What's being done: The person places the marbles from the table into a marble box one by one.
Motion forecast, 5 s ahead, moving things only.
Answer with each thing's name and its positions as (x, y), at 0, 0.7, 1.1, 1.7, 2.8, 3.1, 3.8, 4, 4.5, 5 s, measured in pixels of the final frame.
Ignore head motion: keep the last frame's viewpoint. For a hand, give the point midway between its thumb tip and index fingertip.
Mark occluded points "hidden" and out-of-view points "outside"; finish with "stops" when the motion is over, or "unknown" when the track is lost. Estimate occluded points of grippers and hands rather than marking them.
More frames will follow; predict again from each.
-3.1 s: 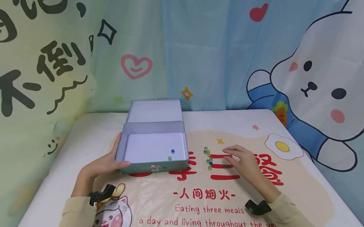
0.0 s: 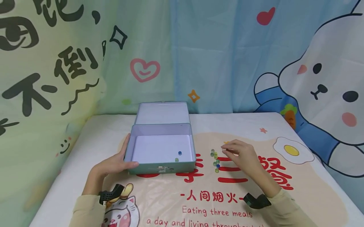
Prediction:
clear glass marble: (224, 149) (216, 136) (208, 127) (198, 120) (186, 133) (183, 137) (177, 145) (175, 146) (174, 148) (175, 152)
right hand: (226, 149) (219, 136) (211, 128) (200, 121) (188, 134) (186, 138) (180, 145) (178, 147) (177, 149) (179, 153)

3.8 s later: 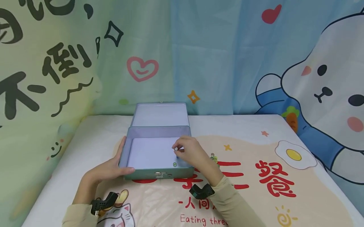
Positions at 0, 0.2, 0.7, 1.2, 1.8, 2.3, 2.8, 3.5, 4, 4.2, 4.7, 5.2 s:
clear glass marble: (176, 149) (173, 150) (172, 152) (174, 157) hidden hidden hidden hidden (179, 162) stops
right hand: (179, 149) (176, 151) (176, 153) (178, 157) (179, 159) (180, 160) (180, 160) (176, 157) (176, 149) (181, 144) (197, 130) (221, 138)

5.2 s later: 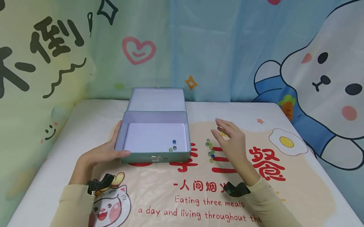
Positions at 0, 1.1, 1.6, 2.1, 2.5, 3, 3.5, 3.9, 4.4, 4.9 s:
yellow-green glass marble: (212, 161) (211, 161) (211, 161) (210, 161) (210, 158) (211, 139) (203, 116) (190, 109) (190, 106) (182, 109)
right hand: (217, 125) (213, 160) (212, 160) (212, 161) (211, 158) (213, 138) (205, 116) (193, 109) (192, 106) (186, 109)

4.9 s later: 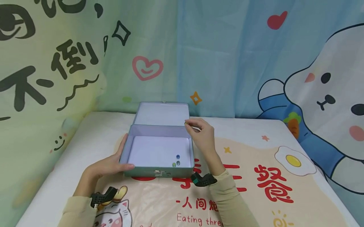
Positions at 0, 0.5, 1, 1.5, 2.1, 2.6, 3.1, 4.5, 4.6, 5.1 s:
yellow-green glass marble: (187, 122) (175, 131) (166, 150) (168, 158) hidden hidden hidden (170, 158) stops
right hand: (190, 123) (178, 132) (170, 150) (173, 157) (174, 159) (173, 159) (169, 153) (196, 140) (198, 142) (212, 147)

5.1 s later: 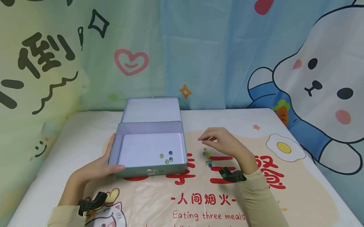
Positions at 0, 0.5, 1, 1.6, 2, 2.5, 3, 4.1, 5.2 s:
pale clear glass marble: (205, 149) (205, 149) (204, 149) (204, 149) (204, 148) (204, 146) (203, 144) (195, 140) (182, 143)
right hand: (204, 141) (208, 147) (207, 149) (207, 149) (206, 148) (206, 147) (206, 144) (198, 141) (185, 144)

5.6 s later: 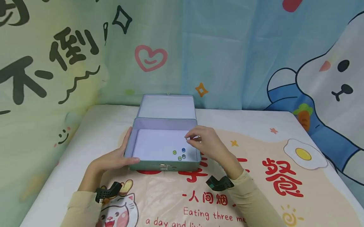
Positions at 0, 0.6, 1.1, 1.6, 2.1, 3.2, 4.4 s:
pale clear glass marble: (188, 139) (180, 136) (176, 142) (178, 147) (178, 149) stops
right hand: (191, 139) (183, 137) (180, 142) (182, 147) (182, 150) (182, 151) (193, 130)

